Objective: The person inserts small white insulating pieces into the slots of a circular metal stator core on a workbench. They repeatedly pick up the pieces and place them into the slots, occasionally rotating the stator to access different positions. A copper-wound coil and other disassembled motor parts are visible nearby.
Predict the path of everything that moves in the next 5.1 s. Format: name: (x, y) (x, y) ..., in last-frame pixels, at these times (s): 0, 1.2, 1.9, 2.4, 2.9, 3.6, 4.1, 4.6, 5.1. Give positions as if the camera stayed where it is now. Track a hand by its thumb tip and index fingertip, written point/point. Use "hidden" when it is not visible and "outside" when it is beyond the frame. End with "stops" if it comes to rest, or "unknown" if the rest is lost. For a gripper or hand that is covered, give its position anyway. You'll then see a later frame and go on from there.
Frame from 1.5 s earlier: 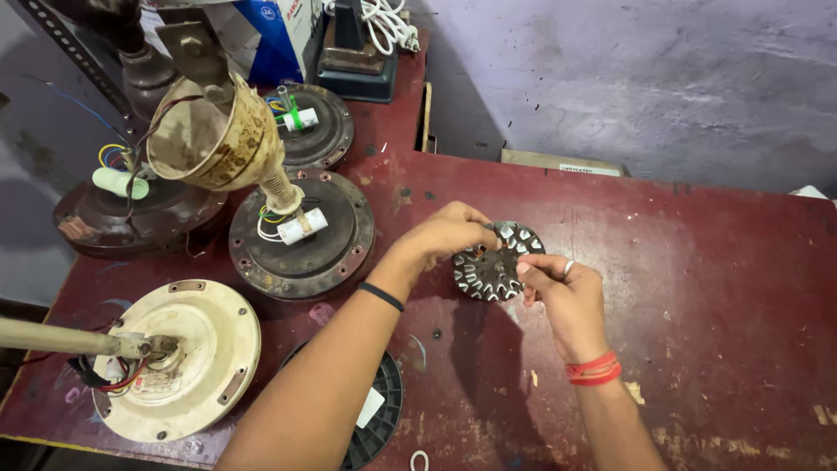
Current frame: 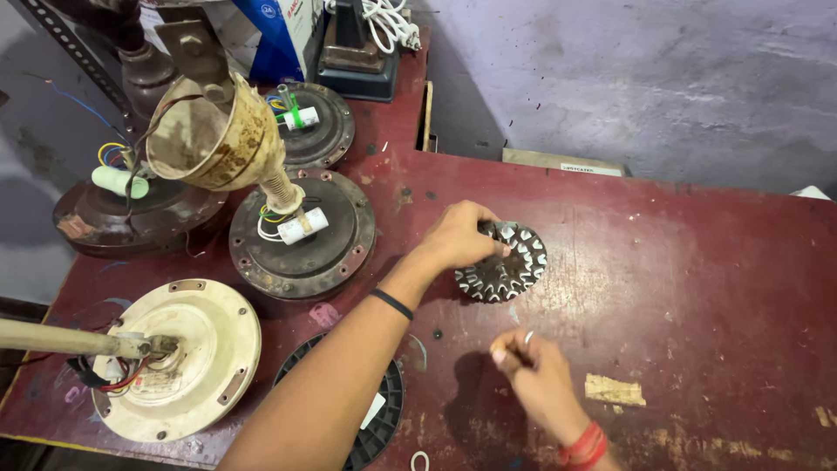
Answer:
black spool of copper wire: (356, 403) (356, 403) (356, 403) (400, 396) (370, 303) (405, 306) (359, 316) (310, 339) (329, 379)
round metal stator core with white slot insulators: (500, 262) (498, 263) (517, 268) stops
left hand: (503, 252)/(496, 230) (508, 259)/(495, 229) (432, 410)/(439, 324) (389, 402)/(361, 327) (383, 310)/(338, 242) (394, 332)/(351, 259) (374, 350)/(339, 275) (357, 358)/(311, 284) (392, 439)/(360, 329)
right hand: (498, 355)/(493, 356) (503, 404)/(491, 398) (426, 423)/(420, 394) (462, 407)/(462, 388) (502, 369)/(506, 385) (431, 422)/(430, 342) (462, 376)/(436, 387) (505, 446)/(497, 432) (500, 262)/(517, 262)

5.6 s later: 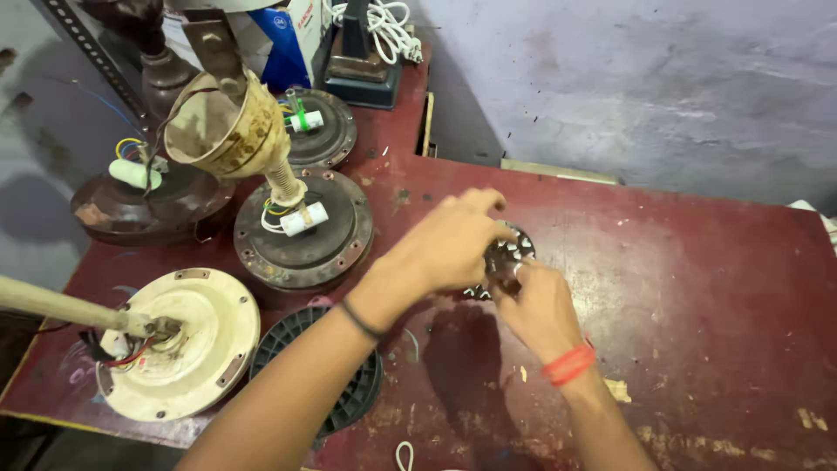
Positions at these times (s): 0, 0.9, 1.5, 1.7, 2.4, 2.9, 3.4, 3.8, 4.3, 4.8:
left hand: (498, 265)/(513, 240) (495, 250)/(509, 226) (476, 241)/(505, 227) (475, 238)/(499, 223) (491, 243)/(489, 219) (494, 252)/(495, 225) (478, 246)/(493, 243) (489, 248)/(494, 237) (496, 251)/(486, 229) (497, 249)/(489, 229)
right hand: (492, 281)/(494, 274) (524, 239)/(524, 232) (519, 222)/(523, 214) (524, 228)/(530, 223) (519, 240)/(522, 235) (517, 245)/(520, 240) (515, 259)/(514, 254) (527, 296)/(520, 287) (508, 342)/(503, 340) (505, 305)/(506, 299)

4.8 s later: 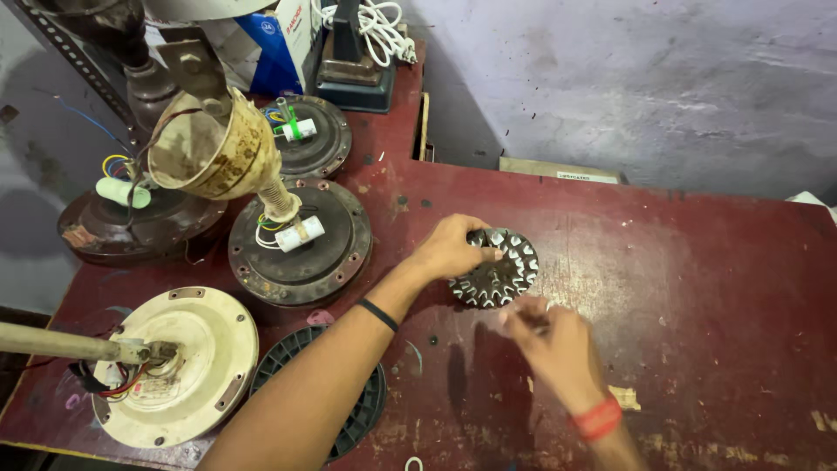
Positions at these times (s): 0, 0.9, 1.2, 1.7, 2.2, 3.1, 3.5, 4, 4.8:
left hand: (498, 257)/(489, 235) (497, 256)/(484, 235) (480, 237)/(495, 215) (476, 257)/(509, 240) (471, 264)/(506, 260) (472, 259)/(509, 246) (473, 270)/(502, 267) (475, 252)/(506, 229) (477, 241)/(496, 223)
right hand: (508, 315)/(509, 308) (521, 402)/(504, 397) (514, 339)/(517, 325) (501, 269)/(505, 272) (537, 277)/(530, 277) (526, 261)/(525, 259) (497, 288)/(491, 289) (529, 228)/(531, 230) (523, 254)/(523, 251)

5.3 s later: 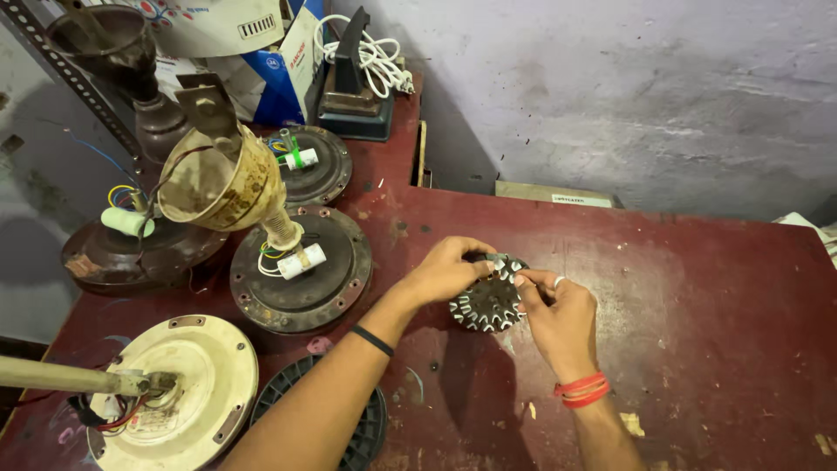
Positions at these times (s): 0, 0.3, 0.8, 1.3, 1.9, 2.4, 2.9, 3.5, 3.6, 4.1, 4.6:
left hand: (491, 266)/(494, 256) (481, 268)/(492, 268) (475, 260)/(489, 257) (478, 261)/(488, 264) (495, 278)/(481, 265) (482, 279)/(487, 271) (497, 286)/(486, 260) (499, 279)/(496, 256) (501, 276)/(499, 249) (500, 278)/(501, 252) (496, 288)/(504, 251)
right hand: (520, 279)/(520, 275) (516, 280)/(520, 275) (511, 276)/(514, 281) (516, 275)/(522, 268) (516, 276)/(519, 275) (516, 299)/(516, 298) (523, 335)/(518, 337) (485, 411)/(493, 402) (504, 359)/(515, 357) (510, 318)/(502, 314) (545, 290)/(543, 290)

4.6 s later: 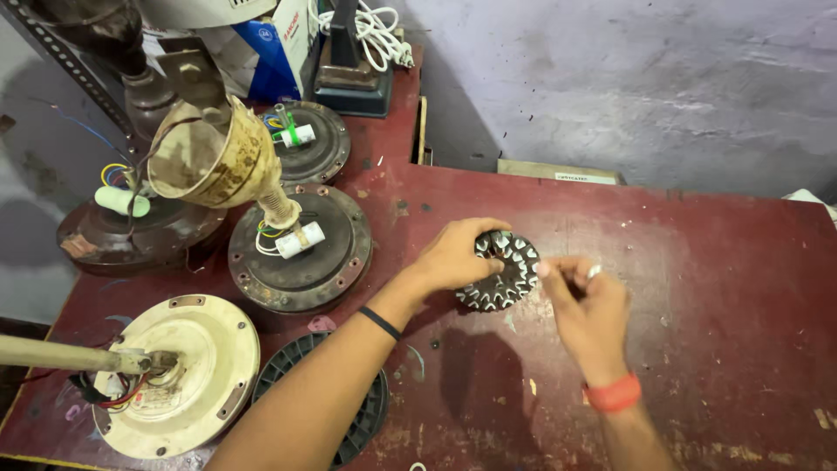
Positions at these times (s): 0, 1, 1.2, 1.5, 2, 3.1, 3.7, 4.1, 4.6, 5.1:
left hand: (496, 267)/(505, 229) (484, 250)/(504, 225) (490, 254)/(500, 226) (484, 260)/(497, 229) (489, 247)/(498, 240) (490, 258)/(492, 237) (495, 260)/(495, 233) stops
right hand: (546, 268)/(544, 268) (525, 251)/(529, 247) (520, 257)/(523, 249) (515, 266)/(518, 257) (509, 274)/(509, 264) (539, 323)/(534, 319) (508, 388)/(507, 385) (532, 374)/(529, 366) (535, 282)/(558, 253) (509, 252)/(505, 215)

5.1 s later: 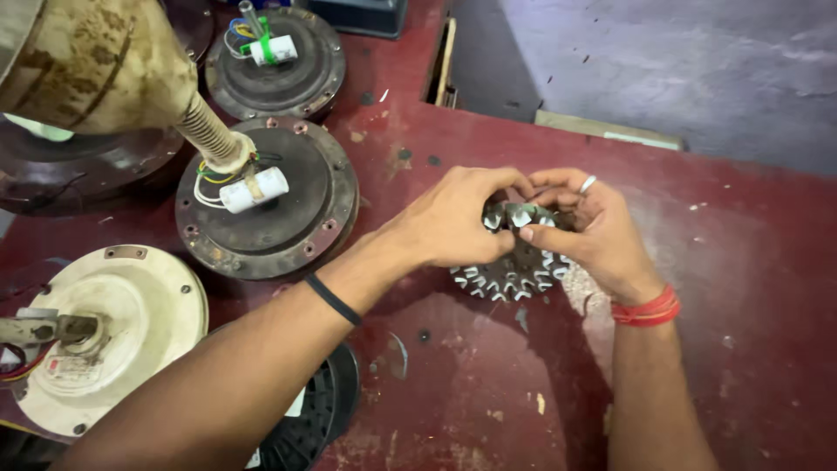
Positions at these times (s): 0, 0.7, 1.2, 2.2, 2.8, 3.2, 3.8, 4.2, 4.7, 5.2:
left hand: (508, 235)/(525, 198) (504, 231)/(524, 192) (504, 234)/(518, 197) (511, 236)/(501, 217) (507, 240)/(520, 202) (483, 250)/(502, 264) (495, 235)/(535, 219) (495, 203)/(514, 197) (506, 237)/(509, 208) (512, 232)/(513, 220)
right hand: (525, 232)/(528, 180) (522, 235)/(530, 179) (523, 239)/(530, 179) (532, 236)/(552, 179) (527, 257)/(540, 258) (559, 271)/(553, 272) (551, 193)/(556, 200) (548, 220)/(553, 215) (557, 240)/(552, 244) (540, 261)/(549, 270)

